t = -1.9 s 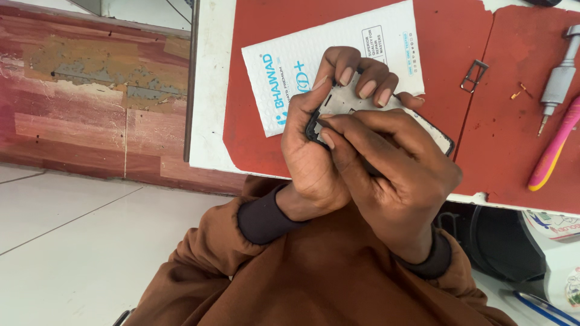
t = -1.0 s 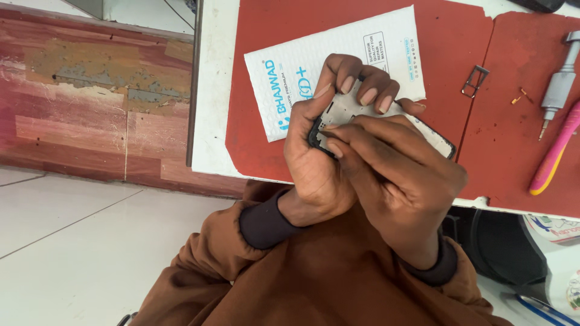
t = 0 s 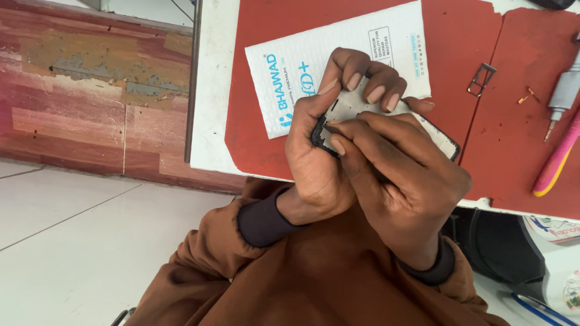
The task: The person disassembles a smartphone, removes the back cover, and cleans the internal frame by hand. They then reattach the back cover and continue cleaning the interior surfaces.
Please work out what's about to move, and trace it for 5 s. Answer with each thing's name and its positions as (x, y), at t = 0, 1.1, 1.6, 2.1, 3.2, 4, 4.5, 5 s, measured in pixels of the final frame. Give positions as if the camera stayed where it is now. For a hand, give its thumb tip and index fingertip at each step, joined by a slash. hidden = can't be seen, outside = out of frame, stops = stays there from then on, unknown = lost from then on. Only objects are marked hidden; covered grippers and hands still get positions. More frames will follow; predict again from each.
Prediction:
left hand: (332, 88)/(349, 112) (333, 95)/(352, 116) (332, 96)/(350, 116) (331, 96)/(349, 115) (331, 93)/(348, 113) (329, 96)/(345, 115) (330, 102)/(346, 116) (327, 97)/(346, 115)
right hand: (336, 142)/(344, 125) (340, 141)/(351, 125) (339, 138)/(348, 123) (334, 140)/(345, 124) (332, 128)/(346, 118) (329, 141)/(341, 127) (326, 152)/(333, 138) (327, 139)/(341, 126)

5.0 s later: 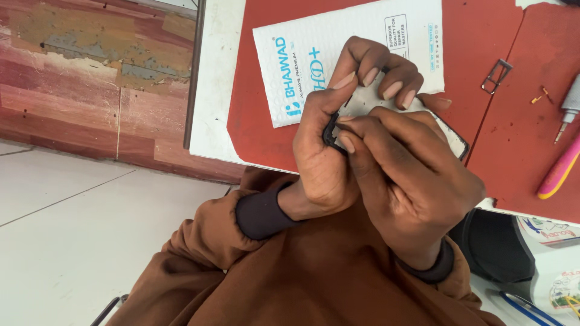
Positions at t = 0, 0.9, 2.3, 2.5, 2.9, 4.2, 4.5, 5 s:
right hand: (341, 132)/(357, 120) (341, 129)/(356, 118) (350, 130)/(366, 119) (340, 137)/(358, 126) (336, 138)/(355, 123) stops

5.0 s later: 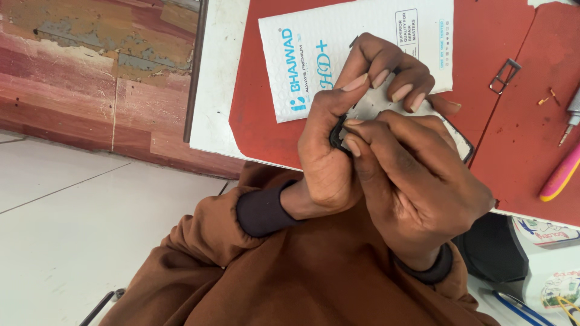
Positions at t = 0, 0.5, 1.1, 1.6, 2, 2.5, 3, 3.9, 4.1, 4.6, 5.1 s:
smartphone frame with grey metal plate: (401, 127) (401, 128) (401, 127) (402, 127) (406, 130) (434, 178) (408, 170) (379, 168) stops
small dark scraper blade: hidden hidden (353, 126) (417, 134) (466, 141) (539, 150) (472, 120) (427, 97) (417, 101) (423, 98) (429, 95)
left hand: (358, 88)/(376, 102) (358, 90)/(373, 108) (358, 91)/(380, 101) (359, 89)/(380, 102) (362, 91)/(381, 103) (372, 58)/(440, 37) (403, 56)/(482, 79) (386, 96)/(414, 69) (384, 90)/(419, 71) (391, 87)/(438, 71) (380, 77)/(420, 80)
right hand: (347, 134)/(364, 124) (346, 143)/(361, 129) (351, 132)/(368, 120) (349, 140)/(366, 124) (350, 153)/(354, 138) (521, 157)/(526, 151) (472, 134)/(497, 123) (423, 102)/(442, 98) (414, 106)/(434, 100) (406, 123)/(421, 117) (424, 103)/(452, 96)

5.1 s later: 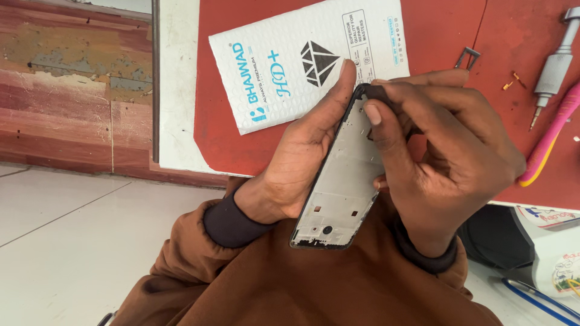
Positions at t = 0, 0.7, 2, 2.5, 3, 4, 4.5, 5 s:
small dark scraper blade: (373, 92) (353, 98) (354, 91) (347, 96) (348, 99) (346, 107) (348, 105) (364, 87)
left hand: (330, 80)/(377, 76) (330, 80)/(372, 73) (325, 74)/(368, 73) (330, 88)/(362, 68) (346, 106)/(354, 61) (337, 95)/(362, 65) (333, 87)/(369, 73) (331, 79)/(374, 74)
right hand: (371, 101)/(393, 91) (350, 102)/(363, 94) (357, 98)/(368, 84) (350, 106)/(359, 91) (347, 103)/(359, 90) (349, 106)/(362, 96) (352, 107)/(364, 94) (366, 95)/(377, 83)

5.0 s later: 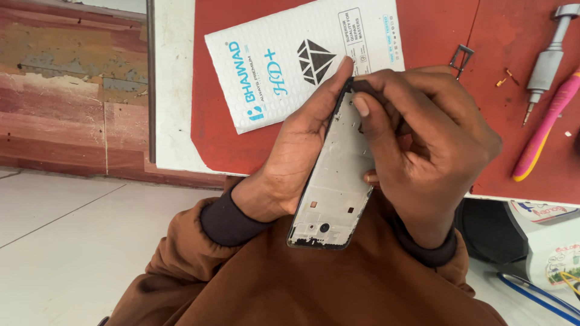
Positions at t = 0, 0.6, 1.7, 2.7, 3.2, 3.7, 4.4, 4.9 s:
small dark scraper blade: (360, 86) (358, 86) (345, 114) (333, 144) (333, 136) (326, 136) (346, 124) (329, 144)
left hand: (327, 79)/(370, 74) (326, 82)/(368, 72) (334, 92)/(361, 75) (329, 78)/(407, 94) (322, 87)/(358, 71) (319, 69)/(357, 109) (326, 69)/(368, 114) (329, 62)/(388, 109)
right hand: (362, 94)/(373, 82) (358, 94)/(369, 81) (347, 118)/(359, 102) (347, 143)/(345, 130) (341, 144)/(353, 127) (330, 147)/(340, 130) (345, 134)/(363, 115) (336, 148)/(343, 135)

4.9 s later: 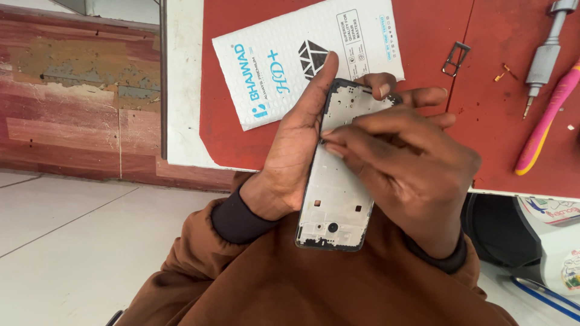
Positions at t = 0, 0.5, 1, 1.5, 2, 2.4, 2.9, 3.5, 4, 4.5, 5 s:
small dark scraper blade: (326, 139) (334, 130) (332, 132) (333, 132) (330, 132) (322, 149) (317, 170) (318, 161) (314, 165) (318, 151) (322, 136)
left hand: (325, 61)/(382, 104) (329, 68)/(384, 91) (322, 64)/(367, 100) (321, 67)/(362, 83) (319, 69)/(360, 82) (323, 70)/(358, 94) (329, 63)/(346, 119) (326, 71)/(333, 117) (319, 66)/(351, 99) (321, 67)/(336, 113) (321, 68)/(343, 119)
right hand: (333, 144)/(339, 130) (339, 136)/(349, 120) (334, 143)/(345, 124) (335, 143)/(349, 121) (331, 139)/(344, 120) (328, 158)/(337, 140) (326, 173)/(329, 163) (319, 167)/(327, 147) (321, 171)/(326, 159) (320, 159)/(326, 142) (325, 143)/(337, 124)

